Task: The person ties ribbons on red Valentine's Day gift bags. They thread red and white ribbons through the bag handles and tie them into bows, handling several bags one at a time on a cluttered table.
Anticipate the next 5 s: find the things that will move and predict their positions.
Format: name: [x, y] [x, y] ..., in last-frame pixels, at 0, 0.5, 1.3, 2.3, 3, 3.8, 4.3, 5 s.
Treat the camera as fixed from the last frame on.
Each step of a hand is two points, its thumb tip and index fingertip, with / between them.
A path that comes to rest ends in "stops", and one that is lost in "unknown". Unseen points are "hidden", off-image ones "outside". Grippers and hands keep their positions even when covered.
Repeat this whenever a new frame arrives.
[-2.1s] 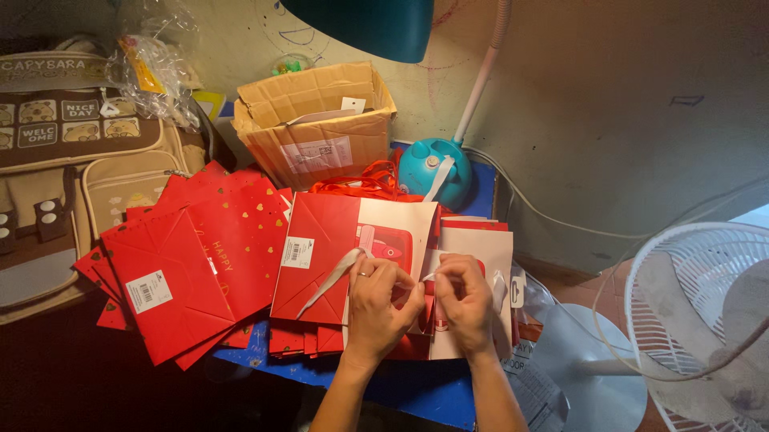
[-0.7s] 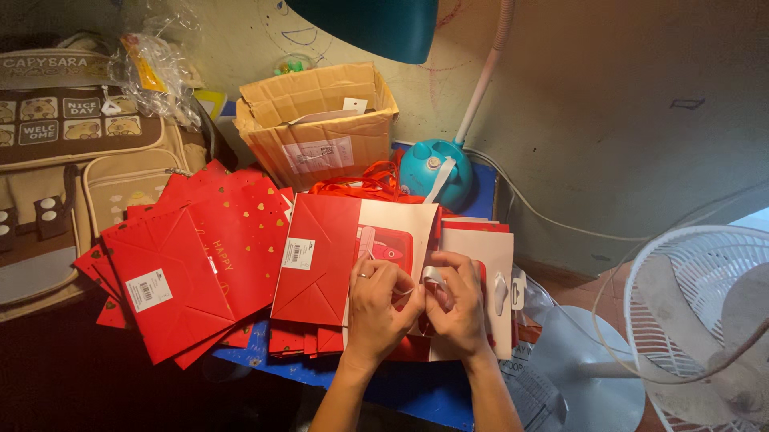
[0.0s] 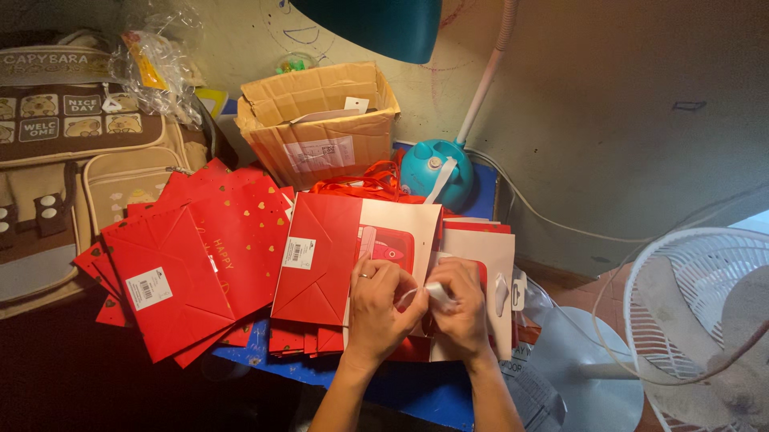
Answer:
red and cream gift bag: [356, 260] [358, 264] [358, 264] [359, 265] [358, 265] [358, 266] [356, 284] [363, 291]
white ribbon: [437, 293] [441, 296] [444, 296] [443, 304] [443, 305] [480, 293] [486, 203] hidden
left hand: [427, 292]/[409, 291] [419, 294]/[417, 286] [415, 296]/[418, 291] [414, 302]/[417, 299] [418, 292]/[414, 287] [441, 299]/[417, 275] [448, 317]/[423, 293] [458, 354]/[441, 309]
right hand: [424, 293]/[430, 286] [427, 295]/[429, 280] [431, 297]/[433, 287] [425, 304]/[431, 291] [421, 302]/[426, 289] [514, 258]/[512, 249] [608, 163]/[585, 143] [453, 270]/[454, 237]

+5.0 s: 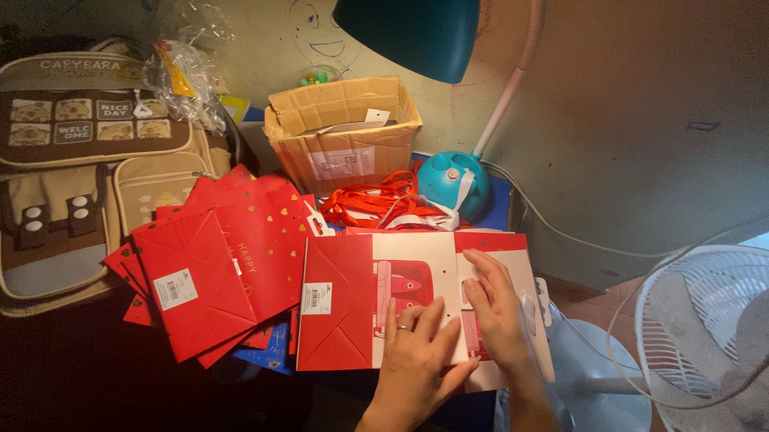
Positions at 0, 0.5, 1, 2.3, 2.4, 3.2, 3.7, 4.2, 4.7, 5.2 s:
red and cream gift bag: [380, 300] [369, 284] [235, 256] stops
red and cream gift bag: [514, 306] [514, 306] [514, 306] [368, 317] [367, 315] [363, 319] [350, 321] stops
white ribbon: [529, 314] [529, 314] [529, 314] [529, 314] [529, 314] [412, 317] [396, 312] [388, 314] [398, 318] [397, 321]
left hand: [473, 366]/[456, 321] [446, 370]/[430, 357] [397, 381]/[381, 382] [420, 305]/[410, 292] [428, 302]/[411, 293] [395, 308]/[391, 308] [384, 306]/[381, 314] [373, 316]/[375, 320] [382, 293]/[384, 296] [380, 291]/[383, 296]
right hand: [468, 282]/[469, 249] [441, 323]/[434, 285] [366, 273]/[365, 235] [427, 330]/[444, 289] [427, 328]/[439, 290] [408, 302]/[405, 285] [410, 313]/[415, 327] [417, 302]/[413, 298] stops

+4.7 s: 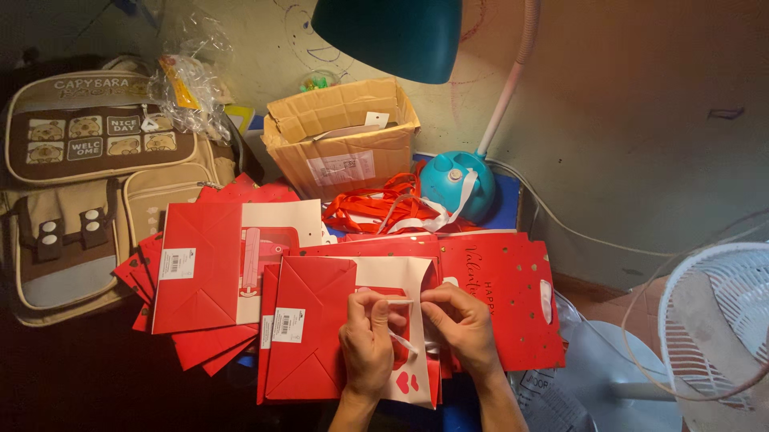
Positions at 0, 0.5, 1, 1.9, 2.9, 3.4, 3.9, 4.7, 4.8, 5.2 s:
white ribbon: [399, 324] [399, 327] [407, 316] [394, 323] [407, 340] [408, 339] [406, 335] [366, 289] [366, 281] [341, 290]
left hand: [386, 298]/[389, 300] [384, 296]/[388, 301] [393, 293]/[396, 298] [412, 301]/[408, 301] [418, 304]/[414, 297] [419, 303]/[414, 297] [418, 302]/[415, 294] [433, 330]/[417, 323] [430, 322]/[415, 313] [431, 337]/[413, 337]
right hand: [425, 308]/[420, 302] [428, 309]/[420, 297] [456, 295]/[448, 283] [433, 312]/[429, 296] [426, 304]/[422, 299] [428, 304]/[422, 299] [426, 297]/[422, 296] [443, 296]/[435, 289] [445, 296]/[435, 288] [442, 307]/[433, 297]

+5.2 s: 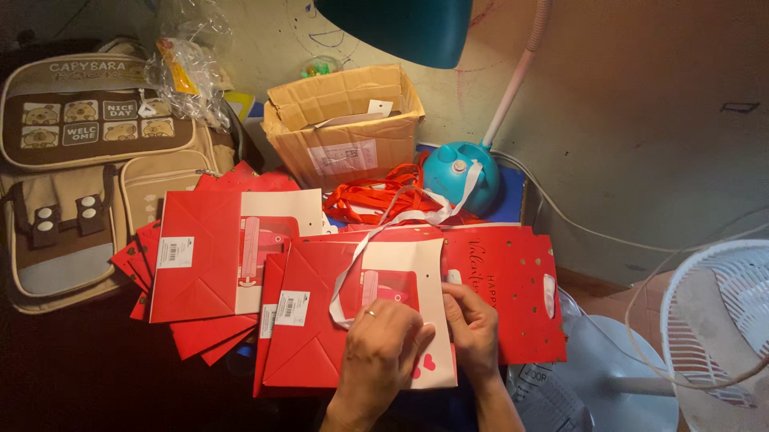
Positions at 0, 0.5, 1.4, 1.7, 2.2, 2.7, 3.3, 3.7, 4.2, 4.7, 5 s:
white ribbon: [342, 282] [347, 275] [347, 279] [354, 286] [349, 295] [455, 371] [448, 355] [464, 340] [442, 349] [450, 347] [450, 348]
left hand: [432, 331]/[414, 330] [418, 336]/[404, 336] [433, 342]/[409, 333] [420, 332]/[409, 332] [416, 331]/[403, 331] [415, 333]/[403, 331] [414, 330]/[403, 330] [409, 328]/[400, 328] [420, 330]/[405, 334] [419, 339]/[418, 328] [419, 342]/[417, 337]
right hand: [444, 300]/[435, 290] [433, 353]/[426, 328] [430, 333]/[433, 323] [448, 323]/[449, 319] [423, 335]/[425, 329] [421, 339]/[423, 327] [425, 340]/[428, 320] [441, 327]/[451, 301] [418, 336]/[425, 310] [441, 311]/[441, 314] [438, 315]/[433, 305]

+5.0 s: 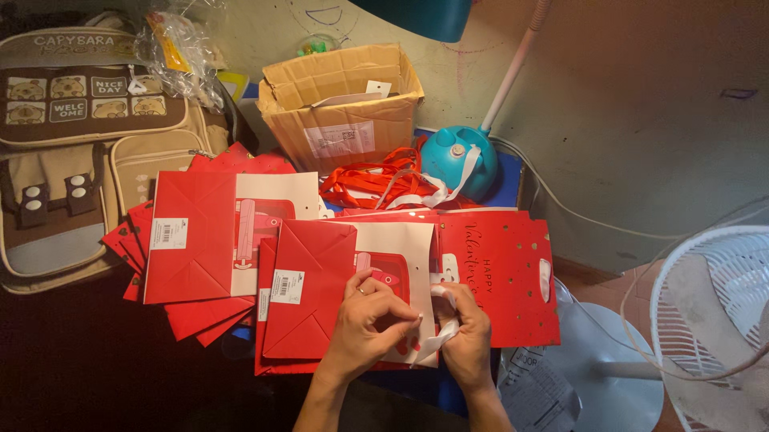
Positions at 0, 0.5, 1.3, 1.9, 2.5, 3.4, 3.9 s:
red and cream gift bag: [351, 292] [351, 291] [357, 291] [363, 293] [361, 301] [369, 302] [368, 303]
white ribbon: [445, 332] [448, 332] [415, 187] [403, 184] stops
white ribbon: hidden hidden hidden hidden [424, 280] [425, 288] [417, 302]
left hand: [414, 326]/[413, 321] [412, 324]/[414, 321] [441, 355]/[421, 307] [427, 395]/[424, 389] [425, 290]/[417, 261] [425, 294]/[418, 294] [409, 300]/[406, 302]
right hand: [434, 300]/[429, 290] [428, 315]/[425, 298] [452, 188]/[444, 153] [450, 260]/[438, 238] [455, 302]/[460, 282] [431, 285]/[434, 263] [431, 300]/[435, 279]

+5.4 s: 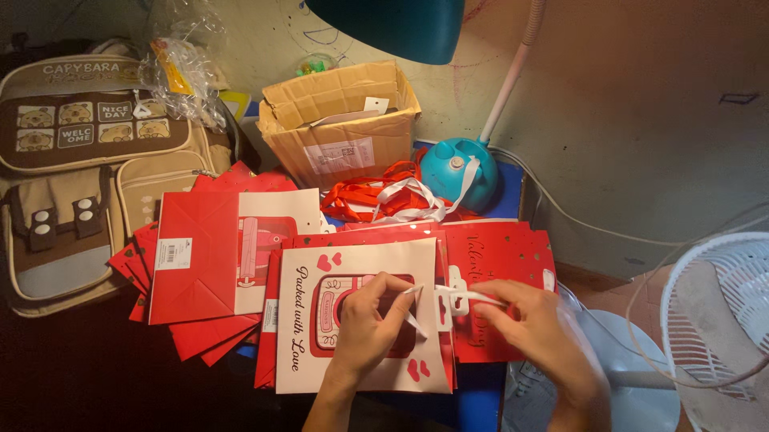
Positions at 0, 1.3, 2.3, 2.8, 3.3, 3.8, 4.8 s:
white ribbon: [435, 292] [412, 304] [413, 303] [398, 306] [387, 306] [387, 309] [344, 311]
left hand: [411, 294]/[410, 296] [424, 285]/[417, 281] [435, 293]/[426, 285] [426, 294]/[420, 290] [416, 287]/[414, 289] [416, 287]/[414, 289] [416, 373]/[399, 317]
right hand: [477, 306]/[473, 283] [449, 301]/[449, 287] [447, 304]/[449, 287] [450, 304]/[450, 292] [456, 306]/[453, 294] [446, 307]/[449, 292] [450, 313]/[451, 299]

